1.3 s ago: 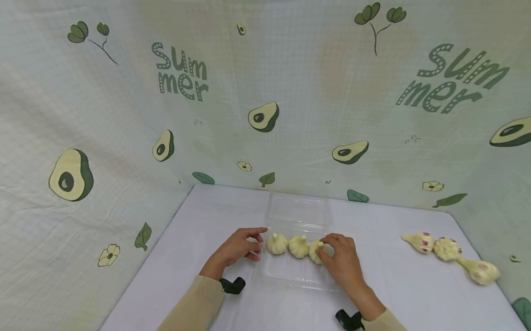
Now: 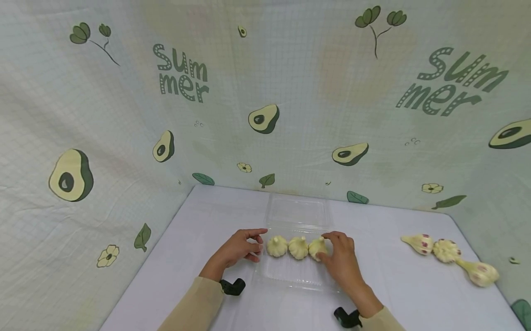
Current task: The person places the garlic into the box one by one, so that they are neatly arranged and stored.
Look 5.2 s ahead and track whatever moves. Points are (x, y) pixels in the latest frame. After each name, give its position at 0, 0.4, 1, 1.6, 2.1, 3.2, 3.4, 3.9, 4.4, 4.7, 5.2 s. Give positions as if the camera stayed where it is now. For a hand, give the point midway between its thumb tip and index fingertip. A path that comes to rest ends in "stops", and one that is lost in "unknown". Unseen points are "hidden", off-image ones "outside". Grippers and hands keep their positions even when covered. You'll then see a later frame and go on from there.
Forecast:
purple-streaked garlic bulb: (421, 244) (421, 244) (421, 244) (421, 244) hidden (411, 243) (406, 240) (402, 238) (397, 236) (393, 236) (389, 238)
right hand: (324, 249) (324, 247) (333, 235) (381, 220) (417, 222) (424, 230) (417, 231) (406, 236) (403, 238) (397, 233) (395, 238)

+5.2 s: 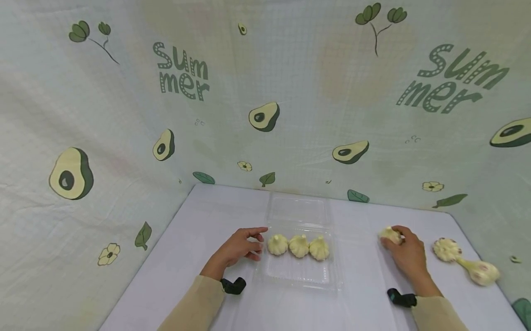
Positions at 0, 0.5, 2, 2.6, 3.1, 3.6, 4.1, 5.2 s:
purple-streaked garlic bulb: (390, 236) (381, 234) (329, 232) (291, 257) (278, 266) stops
right hand: (395, 237) (391, 234) (338, 234) (294, 259) (279, 269) (276, 270) (275, 269) (276, 265)

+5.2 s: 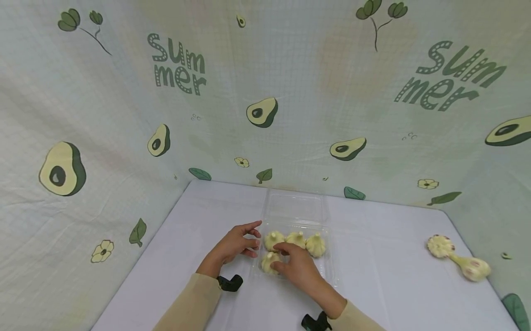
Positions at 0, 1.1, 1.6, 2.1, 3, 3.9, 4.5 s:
purple-streaked garlic bulb: (440, 246) (440, 246) (440, 246) (440, 246) (441, 244) (427, 241) (420, 239)
right hand: (273, 261) (337, 226) (391, 221) (431, 227) (447, 233) (438, 240) (431, 239)

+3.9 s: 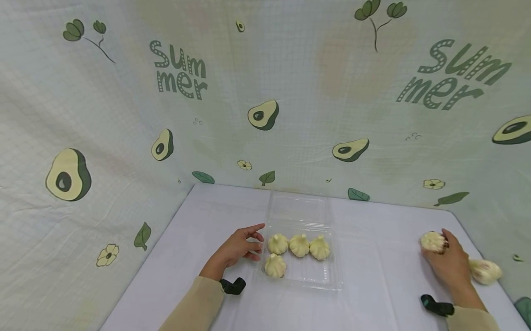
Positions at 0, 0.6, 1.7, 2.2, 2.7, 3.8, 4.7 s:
purple-streaked garlic bulb: (433, 243) (426, 241) (392, 232) (386, 233) (386, 232) (379, 231) (364, 231)
right hand: (445, 241) (438, 241) (402, 232) (392, 234) (386, 231) (384, 232) (371, 232)

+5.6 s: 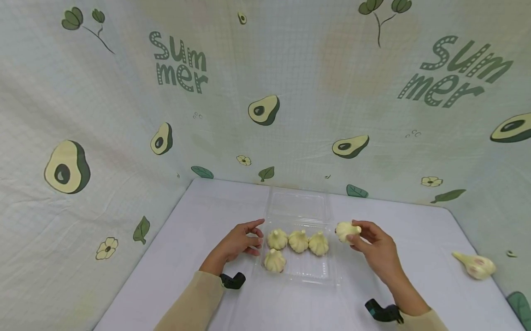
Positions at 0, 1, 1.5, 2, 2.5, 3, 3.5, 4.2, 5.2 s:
purple-streaked garlic bulb: (345, 232) (325, 236) (316, 242) (307, 250) (299, 258) (300, 261) stops
right hand: (354, 232) (333, 236) (323, 241) (313, 249) (303, 257) (303, 261) stops

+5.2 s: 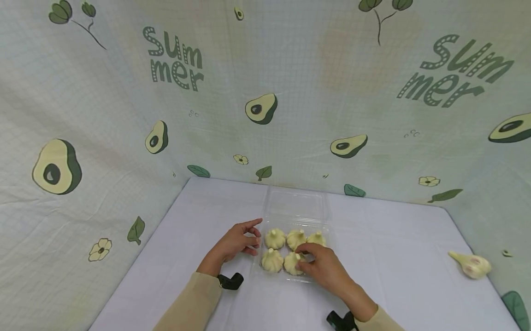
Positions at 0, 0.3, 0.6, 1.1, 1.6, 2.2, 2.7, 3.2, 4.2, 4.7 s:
long-stemmed garlic bulb: (474, 266) (474, 266) (474, 266) (474, 266) (474, 266) (474, 266) (474, 266) (474, 266) (477, 265) (463, 262)
right hand: (297, 264) (299, 259) (306, 249) (334, 231) (363, 227) (412, 227) (451, 233) (483, 247) (484, 260) (474, 260)

